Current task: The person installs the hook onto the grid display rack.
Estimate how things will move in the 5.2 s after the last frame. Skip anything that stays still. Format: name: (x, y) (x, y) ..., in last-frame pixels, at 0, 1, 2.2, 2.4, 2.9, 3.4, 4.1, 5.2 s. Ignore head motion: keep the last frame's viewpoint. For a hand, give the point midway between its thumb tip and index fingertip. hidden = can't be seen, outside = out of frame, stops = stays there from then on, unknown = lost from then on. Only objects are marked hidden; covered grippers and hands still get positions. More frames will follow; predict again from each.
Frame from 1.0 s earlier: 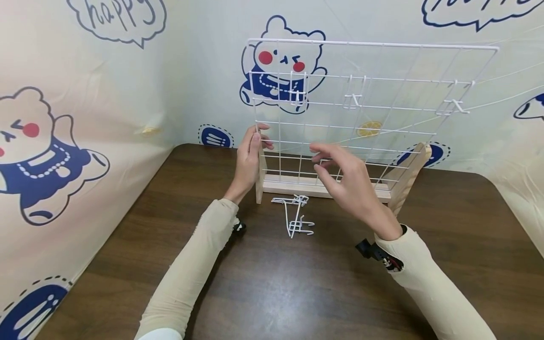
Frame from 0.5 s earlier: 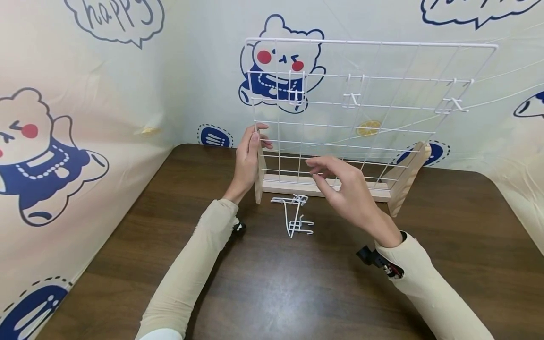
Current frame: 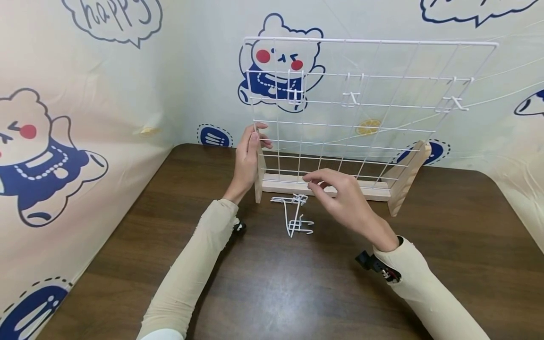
white wire hook with long prong: (298, 207) (298, 205) (304, 192) (307, 194) (319, 200) (317, 204) (324, 194) (377, 175)
right hand: (299, 183) (286, 204) (301, 188) (303, 188) (306, 190) (305, 194) (313, 186) (370, 169)

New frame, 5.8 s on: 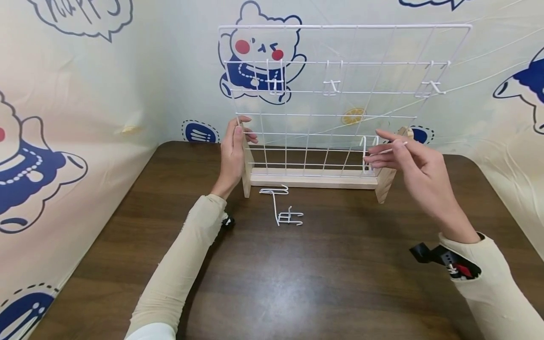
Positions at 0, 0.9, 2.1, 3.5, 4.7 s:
white wire hook with long prong: (371, 155) (401, 131) (380, 131) (375, 134) (375, 134)
right hand: (378, 139) (408, 124) (379, 131) (324, 179) (279, 218)

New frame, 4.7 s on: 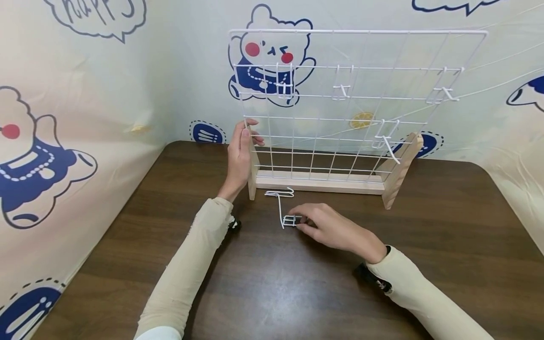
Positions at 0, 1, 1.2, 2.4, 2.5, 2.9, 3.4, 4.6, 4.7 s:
white wire hook with short prong: (294, 221) (302, 220) (305, 220) (302, 206) (302, 204) (306, 197) (316, 176) (330, 129) (332, 125)
right hand: (285, 220) (291, 210) (291, 212) (294, 206) (294, 205) (299, 197) (306, 185) (323, 130) (324, 126)

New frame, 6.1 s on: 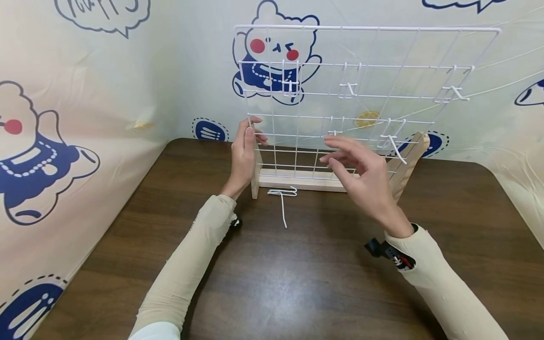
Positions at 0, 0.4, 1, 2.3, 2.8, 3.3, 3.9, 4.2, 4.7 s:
white wire hook with long prong: (282, 195) (282, 195) (282, 195) (282, 195) (281, 194) (278, 195) (277, 209) (275, 212) (279, 210)
right hand: (321, 153) (311, 163) (288, 186) (263, 207) (266, 211) (276, 204) (272, 195) (267, 205) (267, 205)

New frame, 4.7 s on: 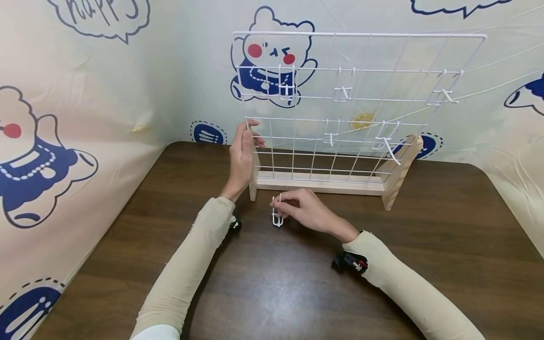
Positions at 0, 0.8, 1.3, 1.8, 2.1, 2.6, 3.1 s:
white wire hook with long prong: (277, 211) (285, 196) (283, 177) (283, 166) (284, 163) (281, 169) (281, 169)
right hand: (265, 206) (271, 194) (268, 184) (268, 174) (269, 170) (264, 181) (279, 184)

